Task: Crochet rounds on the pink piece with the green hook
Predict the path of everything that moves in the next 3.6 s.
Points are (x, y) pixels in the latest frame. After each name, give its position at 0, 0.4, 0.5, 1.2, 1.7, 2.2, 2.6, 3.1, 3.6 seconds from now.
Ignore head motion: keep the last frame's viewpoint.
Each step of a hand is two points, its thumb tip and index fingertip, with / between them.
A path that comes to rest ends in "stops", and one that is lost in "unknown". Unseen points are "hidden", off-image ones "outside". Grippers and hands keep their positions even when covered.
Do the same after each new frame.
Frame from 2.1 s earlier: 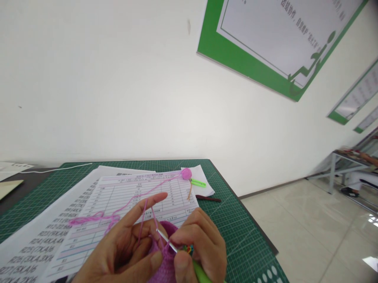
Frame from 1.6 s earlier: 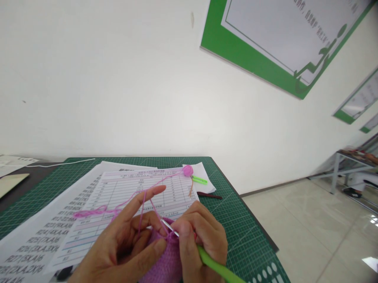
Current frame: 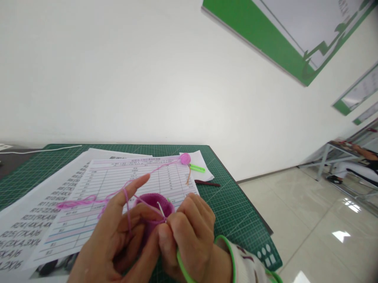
pink crochet piece: hidden (152, 244) (152, 252) (169, 250) (167, 255) (172, 240) (171, 235) (158, 232) (168, 259)
green crochet hook: (178, 256) (189, 270) (194, 268) (239, 250) (223, 252) (226, 247) (216, 252) (198, 253) (238, 256)
pink working yarn: hidden (137, 192) (139, 192) (148, 191) (151, 192) (150, 187) (145, 184) (144, 190) (157, 197)
right hand: (168, 226)/(167, 238) (159, 280)/(162, 247) outside/(163, 249) (194, 246)/(192, 265) (180, 233)/(176, 241) (185, 213)/(194, 242) (183, 215)/(198, 247) (167, 236)/(176, 235) (194, 225)/(212, 251)

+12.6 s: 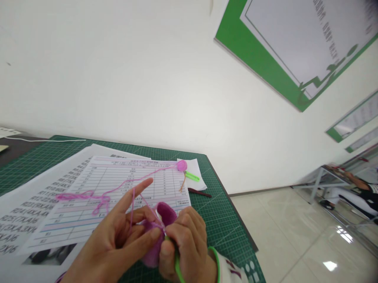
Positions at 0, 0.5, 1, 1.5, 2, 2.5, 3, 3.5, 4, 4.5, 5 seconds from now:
pink crochet piece: (158, 232) (155, 256) (163, 252) (163, 255) (157, 257) (159, 254) (163, 253) (163, 251) (161, 248) (166, 250) (166, 251)
green crochet hook: (176, 258) (196, 266) (229, 263) (217, 252) (208, 256) (197, 258) (209, 248) (208, 245) (200, 247) (216, 245) (221, 256)
pink working yarn: (133, 190) (137, 192) (145, 192) (147, 192) stops
left hand: (164, 224)/(150, 181) (155, 230)/(155, 185) (162, 232)/(160, 186) (159, 236)/(162, 186) (159, 239)/(161, 187) (161, 240)/(160, 190) (161, 239)/(160, 189) (160, 236)/(161, 188) (157, 238)/(159, 188) (161, 235)/(162, 189) (164, 235)/(160, 188)
right hand: (168, 247)/(162, 241) (179, 256)/(167, 253) (196, 244)/(185, 264) (190, 235)/(181, 246) (171, 247)/(177, 253) (179, 241)/(170, 238) (186, 224)/(174, 245) (179, 233)/(174, 252) (173, 220)/(175, 242) (187, 221)/(174, 243) (184, 235)/(173, 255)

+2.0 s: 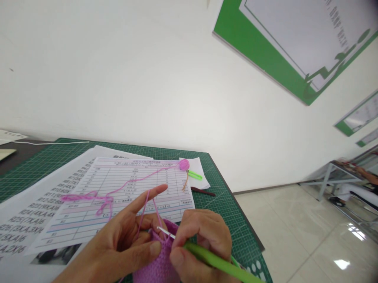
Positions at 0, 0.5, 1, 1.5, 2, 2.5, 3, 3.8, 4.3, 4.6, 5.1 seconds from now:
pink crochet piece: (158, 258) (160, 255) (164, 254) (164, 252) (163, 248) (167, 251) (167, 251) (161, 219) (157, 226) (154, 230) (150, 237)
green crochet hook: (210, 258) (198, 260) (210, 250) (209, 246) (202, 248) (217, 246) (223, 257) (191, 246) (180, 256) (176, 248) (186, 233)
pink working yarn: (148, 193) (149, 195) (148, 195) (149, 194) (148, 193) (149, 195) (148, 194) (127, 190) stops
left hand: (160, 239)/(162, 187) (162, 241)/(161, 189) (161, 239)/(162, 188) (161, 237)/(162, 188) (158, 238)/(160, 188) (162, 236)/(163, 188) (165, 235)/(161, 188) (169, 220)/(145, 179) unknown
right hand: (170, 249)/(178, 254) (179, 243)/(170, 239) (185, 225)/(175, 246) (178, 235)/(174, 253) (173, 220)/(176, 243) (187, 222)/(175, 244) (184, 236)/(174, 256) (167, 220)/(170, 223) (163, 237)/(160, 244) (169, 248)/(163, 244) (184, 210)/(160, 224)

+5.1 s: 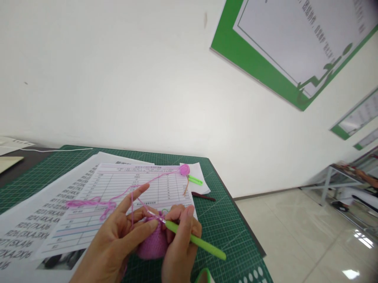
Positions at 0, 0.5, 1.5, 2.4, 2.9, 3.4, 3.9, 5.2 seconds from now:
pink crochet piece: (154, 239) (156, 243) (159, 250) (164, 248) (162, 254) (162, 242) (162, 241) (168, 251)
green crochet hook: (188, 235) (191, 232) (199, 251) (217, 241) (201, 240) (189, 253) (191, 257) (207, 233)
pink working yarn: (132, 197) (135, 196) (142, 199) (146, 197) (149, 197) (142, 192) (146, 194) (155, 201)
left hand: (161, 216)/(147, 185) (162, 220)/(151, 187) (162, 224)/(153, 192) (168, 226)/(159, 191) (167, 230)/(161, 193) (174, 225)/(155, 186) (169, 226)/(159, 185) (166, 241)/(171, 198)
right hand: (186, 213)/(163, 227) (179, 211)/(165, 242) (179, 224)/(180, 251) (187, 220)/(200, 252) (175, 217)/(176, 237) (178, 219)/(175, 245) (183, 227)/(172, 238) (188, 211)/(192, 246)

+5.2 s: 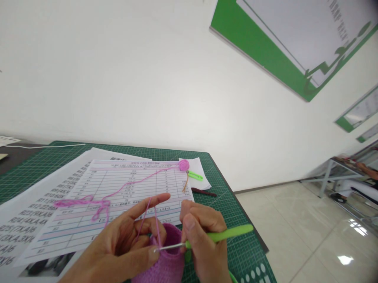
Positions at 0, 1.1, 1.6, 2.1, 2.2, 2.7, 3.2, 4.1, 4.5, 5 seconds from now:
pink crochet piece: (163, 258) (153, 245) (169, 215) (164, 240) (165, 243) (163, 245) (159, 245) (161, 246) (159, 246) (168, 251)
green crochet hook: (208, 238) (189, 257) (204, 211) (198, 222) (198, 226) (203, 246) (203, 256) (204, 262) (198, 265) (211, 241)
pink working yarn: (149, 201) (133, 195) (140, 199) (128, 184) (127, 185) (134, 187) stops
left hand: (160, 248)/(168, 197) (145, 208)/(140, 188) (151, 207)/(158, 197) (158, 213)/(140, 169) (162, 218)/(137, 170) (160, 224)/(146, 173) (162, 221)/(146, 175) (164, 226)/(149, 176) (164, 227)/(148, 177) (165, 230)/(152, 177)
right hand: (186, 214)/(190, 253) (179, 235)/(166, 233) (195, 187)/(176, 203) (178, 199)/(170, 225) (176, 201)/(170, 229) (176, 217)/(179, 243) (176, 214)/(178, 240) (177, 220)/(182, 244) (175, 227)/(170, 240) (184, 218)/(168, 243)

